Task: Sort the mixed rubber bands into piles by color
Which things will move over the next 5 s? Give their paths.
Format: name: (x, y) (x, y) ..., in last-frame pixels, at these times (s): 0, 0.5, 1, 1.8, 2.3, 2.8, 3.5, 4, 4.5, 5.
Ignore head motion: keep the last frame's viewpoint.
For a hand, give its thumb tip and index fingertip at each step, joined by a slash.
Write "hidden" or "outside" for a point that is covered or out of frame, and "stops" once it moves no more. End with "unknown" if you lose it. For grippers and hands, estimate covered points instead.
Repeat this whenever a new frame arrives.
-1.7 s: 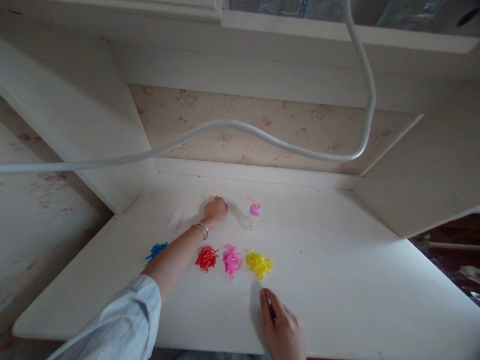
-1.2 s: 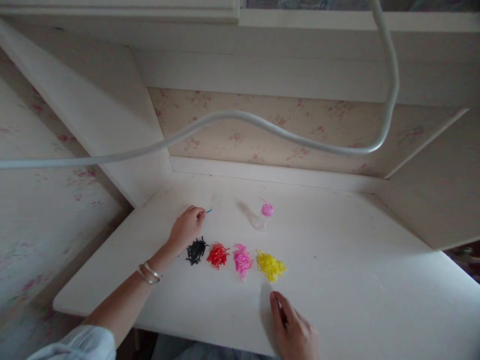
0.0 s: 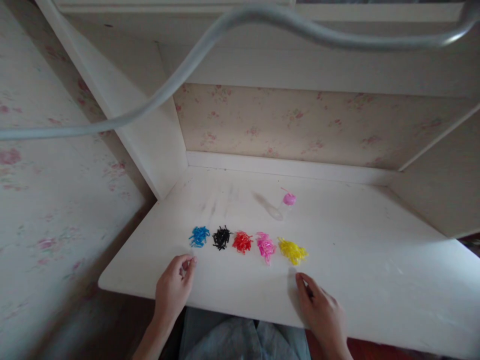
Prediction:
small clear plastic bottle: (283, 210) (283, 210) (283, 210) (283, 210) (283, 210) (283, 210) (270, 215) (244, 286) (240, 312) (233, 327)
pink bottle cap with loop: (289, 199) (289, 199) (289, 199) (289, 199) (289, 199) (289, 199) (278, 201) (256, 271) (262, 304) (275, 304)
left hand: (194, 261)/(191, 261) (199, 265)/(195, 264) (198, 265)/(195, 265) (200, 265)/(196, 265) (199, 266)/(197, 265) (200, 266)/(197, 266) (227, 270)/(223, 254) (252, 291)/(258, 284) (250, 351)/(269, 304) (253, 312)/(262, 319)
right hand: (299, 282)/(297, 277) (298, 282)/(296, 277) (298, 282)/(296, 277) (299, 282)/(295, 276) (298, 283)/(296, 277) (314, 261)/(307, 262) (267, 201)/(278, 204) (246, 265)/(252, 277) (280, 322)/(254, 331) (283, 310)/(266, 316)

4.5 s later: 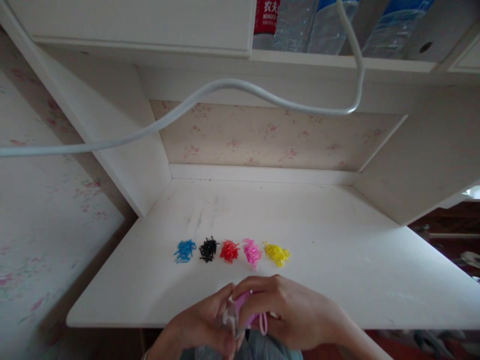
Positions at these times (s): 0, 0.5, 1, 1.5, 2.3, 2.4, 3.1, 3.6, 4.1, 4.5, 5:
small clear plastic bottle: (228, 322) (221, 339) (229, 336) (235, 335) (238, 219) (239, 219) stops
pink bottle cap with loop: (246, 308) (257, 306) (266, 308) (283, 271) (302, 241) (301, 240) (294, 229) stops
pink rubber band: hidden hidden hidden hidden hidden hidden hidden hidden (252, 263) (245, 260) (238, 213)
left hand: (235, 357)/(254, 308) (238, 319)/(248, 325) (247, 319)/(261, 345) (232, 298)/(261, 304) (243, 225)/(238, 211) (244, 225)/(239, 211) (231, 240)/(232, 236) (255, 275)/(252, 276) (250, 267)/(252, 269) (244, 262)/(247, 263) (238, 216)/(238, 216)
right hand: (262, 321)/(238, 335) (264, 309)/(249, 318) (281, 325)/(296, 340) (295, 282)/(302, 288) (298, 244)/(299, 235) (297, 242)/(298, 231) (289, 236)/(292, 224) (295, 242)/(298, 224) (273, 271)/(269, 264) (260, 268)/(257, 266) (263, 268)/(257, 266)

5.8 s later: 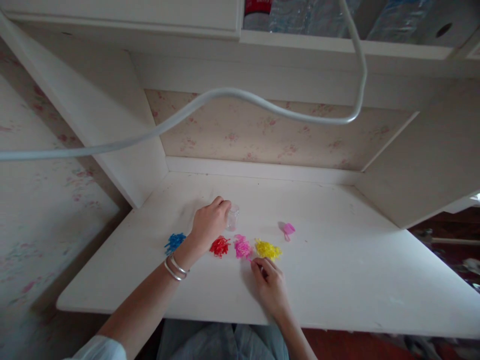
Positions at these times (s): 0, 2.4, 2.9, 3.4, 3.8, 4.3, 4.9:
pink rubber band: hidden (251, 264) (251, 264) (251, 260) (226, 228) (231, 204) (233, 206)
left hand: (228, 208)/(229, 209) (224, 281)/(227, 288) (248, 279)/(247, 280) (247, 269)/(251, 270) (225, 232)/(228, 231) (229, 204)/(231, 203) (231, 207)/(234, 208)

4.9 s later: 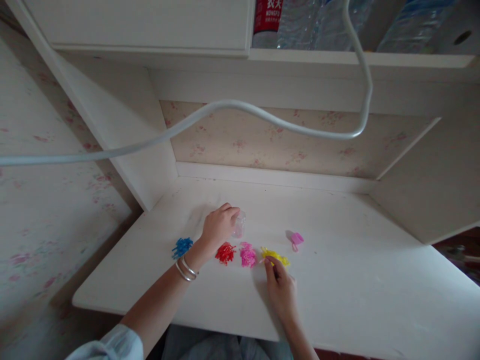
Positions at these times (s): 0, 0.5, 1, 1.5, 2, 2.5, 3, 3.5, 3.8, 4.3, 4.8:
pink rubber band: (265, 261) (266, 254) (242, 210) (244, 214) hidden hidden hidden hidden hidden hidden hidden
pink rubber band: hidden hidden hidden hidden hidden (244, 262) (236, 258) (233, 214) (239, 212) hidden hidden
pink rubber band: hidden hidden hidden hidden hidden hidden (256, 263) (259, 261) (259, 260) (260, 262) (248, 220)
left hand: (237, 214)/(240, 214) (226, 254)/(230, 255) (222, 276)/(229, 280) (222, 277)/(228, 282) (231, 276)/(235, 279) (241, 268)/(242, 268) (235, 264)/(238, 261) (231, 218)/(232, 218) (235, 216)/(236, 217) (228, 250)/(231, 249) (224, 277)/(230, 281)
right hand: (268, 262)/(265, 259) (268, 255)/(265, 253) (245, 211)/(244, 210) (248, 214)/(247, 213) (256, 265)/(254, 262) (254, 267)/(252, 262) (258, 265)/(254, 263) (263, 266)/(258, 261) (263, 265)/(258, 260) (264, 265)/(261, 261) (251, 218)/(250, 217)

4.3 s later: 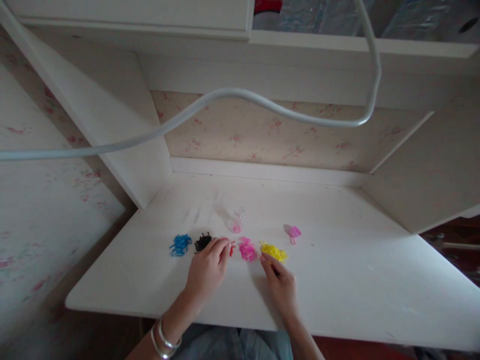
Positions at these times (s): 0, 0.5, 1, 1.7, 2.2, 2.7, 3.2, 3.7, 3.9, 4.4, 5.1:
pink rubber band: (259, 256) (248, 216) (239, 207) hidden hidden hidden hidden hidden hidden hidden hidden
pink rubber band: hidden hidden hidden hidden hidden (246, 255) (240, 250) (235, 208) (239, 209) hidden hidden
pink rubber band: hidden hidden hidden hidden hidden hidden (258, 262) (259, 261) (259, 261) (261, 259) (238, 208)
left hand: (228, 246)/(231, 245) (224, 273)/(230, 276) (223, 276)/(229, 280) (233, 271)/(235, 275) (244, 259)/(244, 262) (245, 257)/(245, 259) (238, 255)/(240, 252) (232, 211)/(235, 209) (236, 210)/(238, 208) (230, 235)/(234, 233) (226, 274)/(233, 276)
right hand: (264, 259)/(260, 255) (251, 213)/(249, 213) (240, 207)/(242, 204) (257, 264)/(253, 261) (258, 263)/(254, 260) (257, 263)/(253, 262) (260, 263)/(256, 263) (261, 264)/(257, 264) (262, 263)/(257, 264) (262, 259)/(257, 261) (239, 207)/(239, 209)

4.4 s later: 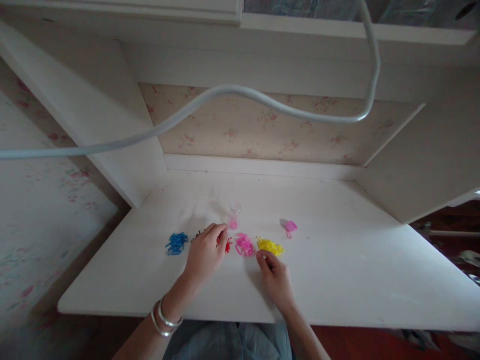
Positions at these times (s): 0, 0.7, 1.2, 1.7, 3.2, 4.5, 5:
pink rubber band: (258, 254) (234, 205) (232, 207) hidden hidden hidden hidden
pink rubber band: hidden hidden hidden hidden (252, 254) (258, 251) (258, 241)
left hand: (227, 232)/(231, 230) (224, 271)/(231, 272) (222, 272)/(230, 273) (223, 270)/(230, 272) (225, 221)/(227, 222) (233, 261)/(237, 262) (239, 259)/(241, 254)
right hand: (259, 254)/(255, 256) (236, 203)/(236, 206) (233, 206)/(234, 207) (247, 238)/(247, 239) (256, 258)/(251, 256) (261, 252)/(256, 256) (261, 241)/(257, 242)

